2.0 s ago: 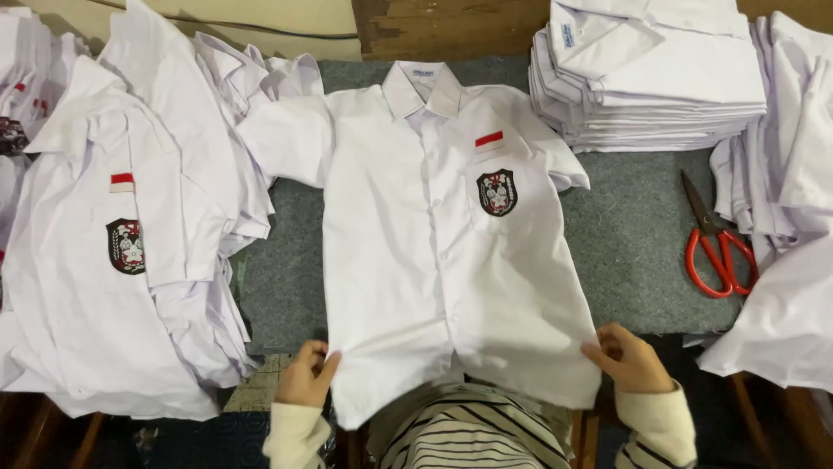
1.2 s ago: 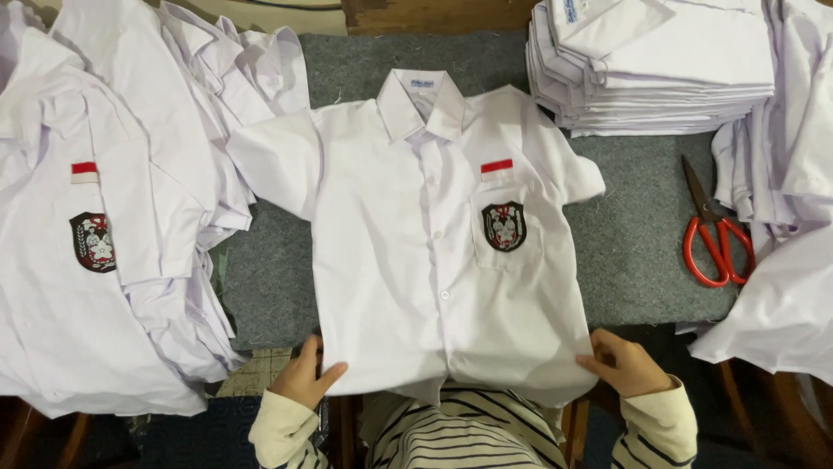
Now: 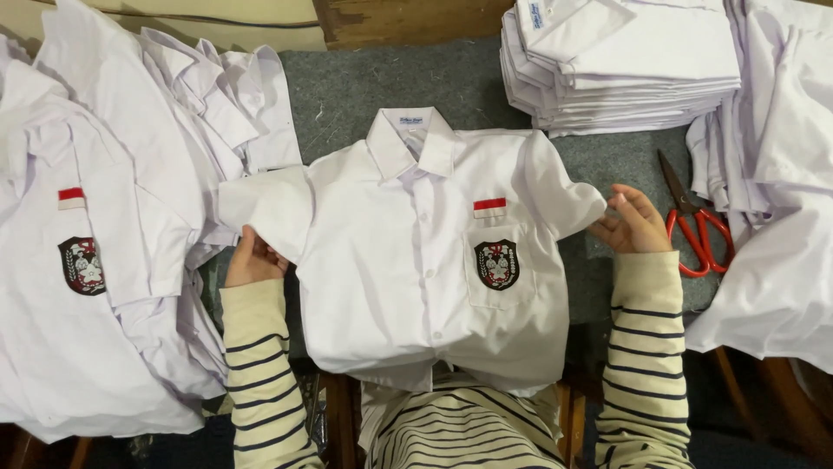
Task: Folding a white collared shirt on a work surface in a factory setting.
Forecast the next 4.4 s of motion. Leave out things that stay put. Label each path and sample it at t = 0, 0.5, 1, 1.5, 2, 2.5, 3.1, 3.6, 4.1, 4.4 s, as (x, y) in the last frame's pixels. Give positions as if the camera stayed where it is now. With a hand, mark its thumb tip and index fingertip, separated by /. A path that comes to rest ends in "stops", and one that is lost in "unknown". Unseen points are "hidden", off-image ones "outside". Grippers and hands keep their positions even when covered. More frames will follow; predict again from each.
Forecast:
white collared short-sleeved shirt with badge: (428, 274) (434, 272) (433, 274) (436, 277) (443, 278) stops
left hand: (244, 225)/(262, 230) (222, 249)/(210, 237) (249, 262)/(243, 250) (194, 242)/(221, 231) (231, 247)/(199, 213) (238, 240)/(186, 211) (366, 158)/(359, 147) (376, 145)/(370, 139) (374, 150)/(372, 142) (377, 139)/(374, 138)
right hand: (621, 199)/(617, 187) (626, 199)/(641, 183) (621, 208)/(632, 203) (661, 184)/(625, 200) (654, 196)/(690, 167) (642, 199)/(650, 177) (484, 142)/(488, 123) (422, 121)/(427, 116) (399, 125)/(407, 125) (393, 117)/(400, 119)

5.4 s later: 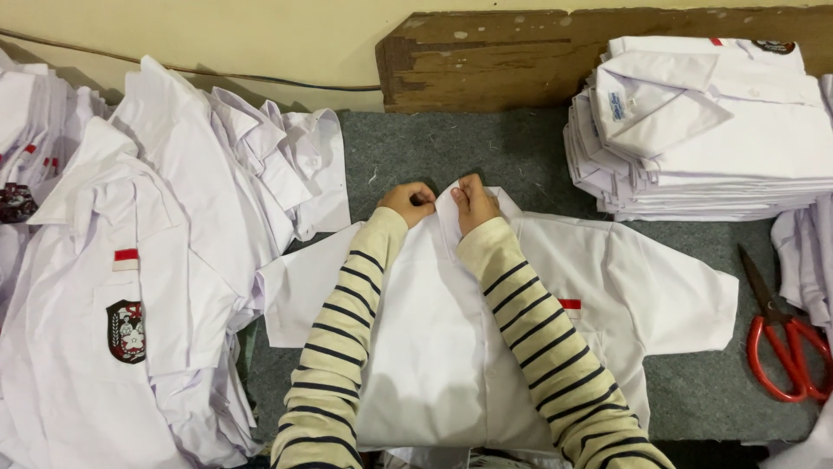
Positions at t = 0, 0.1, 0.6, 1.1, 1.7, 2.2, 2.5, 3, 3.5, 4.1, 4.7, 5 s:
left hand: (436, 209)/(434, 202) (435, 207)/(435, 201) (410, 198)/(410, 199) (383, 219)/(362, 220) (267, 238)/(266, 230) (344, 295)/(340, 262) (365, 399)/(342, 420) (358, 455)/(353, 457) (355, 464)/outside (448, 350)/(435, 343) (395, 296)/(395, 300) (334, 135)/(325, 123)

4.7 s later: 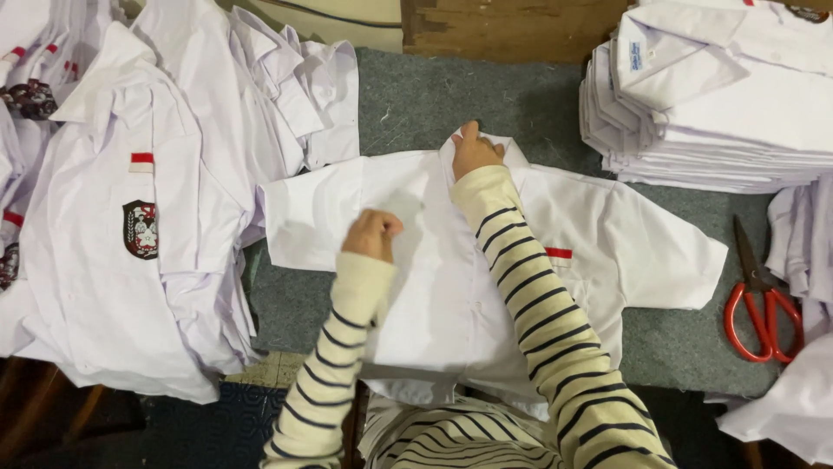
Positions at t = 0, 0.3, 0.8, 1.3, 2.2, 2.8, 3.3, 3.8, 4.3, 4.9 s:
left hand: (394, 227)/(394, 231) (350, 63)/(341, 50) (403, 92)/(409, 58) (526, 147)/(501, 146) (516, 155)/(507, 151) stops
right hand: (456, 134)/(467, 136) (454, 136)/(466, 136) (467, 120)/(475, 115) (544, 159)/(545, 150) (536, 159)/(538, 163) (541, 154)/(547, 156) (713, 293)/(709, 292) (697, 302)/(711, 305) (715, 275)/(732, 271) (719, 299)/(735, 283)

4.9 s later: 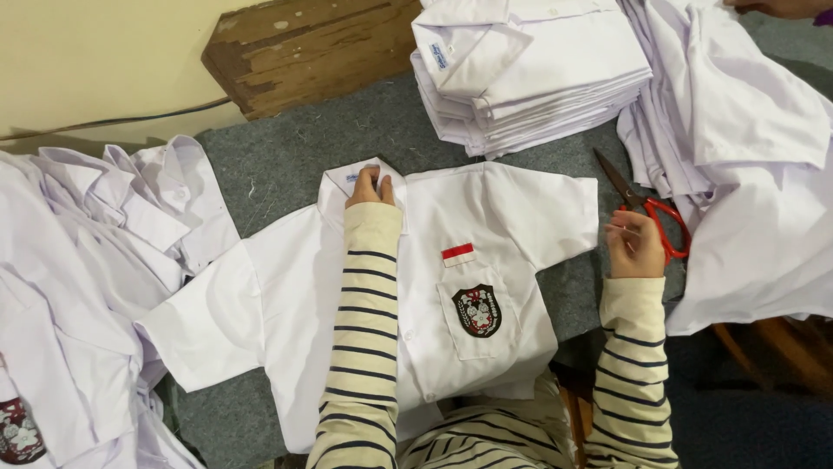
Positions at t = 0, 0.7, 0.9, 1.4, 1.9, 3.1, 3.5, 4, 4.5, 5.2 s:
left hand: (387, 177)/(379, 174) (387, 178)/(379, 174) (386, 177)/(378, 173) (388, 177)/(380, 173) (389, 176)/(382, 173) (389, 175)/(381, 173) (360, 170)/(353, 162) (406, 302)/(390, 252) (411, 315)/(389, 252) (386, 234)/(376, 237)
right hand: (614, 232)/(620, 213) (593, 232)/(601, 219) (594, 234)/(617, 214) (538, 239)/(549, 207) (516, 211)/(547, 173) (504, 236)/(516, 191) (469, 294)/(465, 249) (412, 338)/(399, 290) (431, 405)/(416, 348) (423, 345)/(409, 318)

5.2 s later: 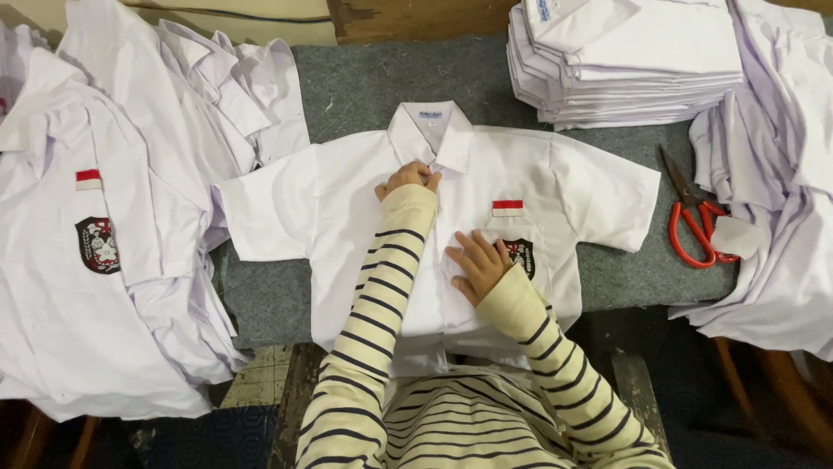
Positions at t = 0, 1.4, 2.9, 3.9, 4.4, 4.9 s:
left hand: (440, 176)/(429, 178) (452, 195)/(451, 174) (463, 116)/(445, 120) (460, 118)/(448, 121) stops
right hand: (453, 280)/(447, 251) (467, 177)/(466, 155) (470, 175)/(475, 135) (475, 158)/(476, 129) (476, 157)/(479, 124) (589, 167)/(604, 136)

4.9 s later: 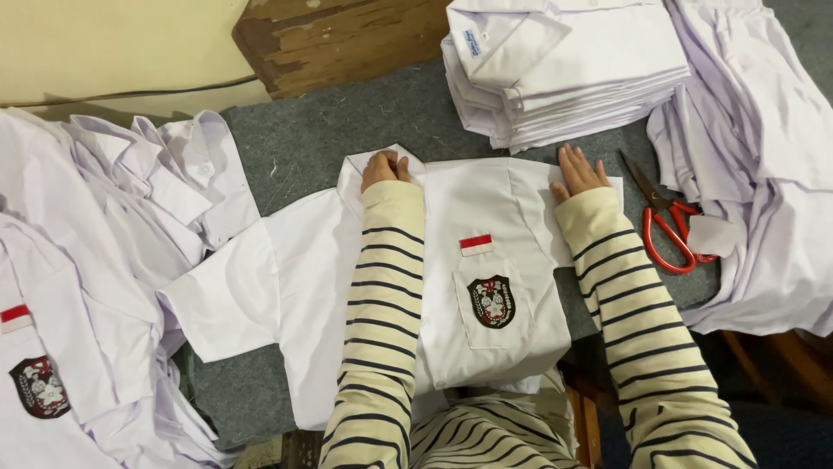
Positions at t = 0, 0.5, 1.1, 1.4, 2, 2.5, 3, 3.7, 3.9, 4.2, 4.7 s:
white collared short-sleeved shirt with badge: (422, 313) (424, 332) (424, 332) (424, 332) (424, 332) (424, 332) (424, 332) (424, 332) (424, 332) (425, 334) (430, 335)
left hand: (405, 158)/(395, 160) (340, 201)/(326, 183) (311, 407)/(289, 401) (321, 400)/(302, 389) (313, 400)/(300, 389) (291, 404)/(280, 394) (270, 416)/(260, 405) (288, 393)/(278, 382) (292, 390)/(285, 385) (299, 379)/(291, 376) (294, 368)/(296, 367)
right hand: (549, 184)/(559, 149) (575, 256)/(570, 234) (564, 323)/(570, 323) (514, 271)/(518, 255) (526, 261)/(529, 263) (668, 314)/(671, 338) (715, 332)/(724, 335) (607, 308)/(624, 292) (582, 309)/(582, 308) (558, 307)/(565, 305) (574, 287)/(577, 296)

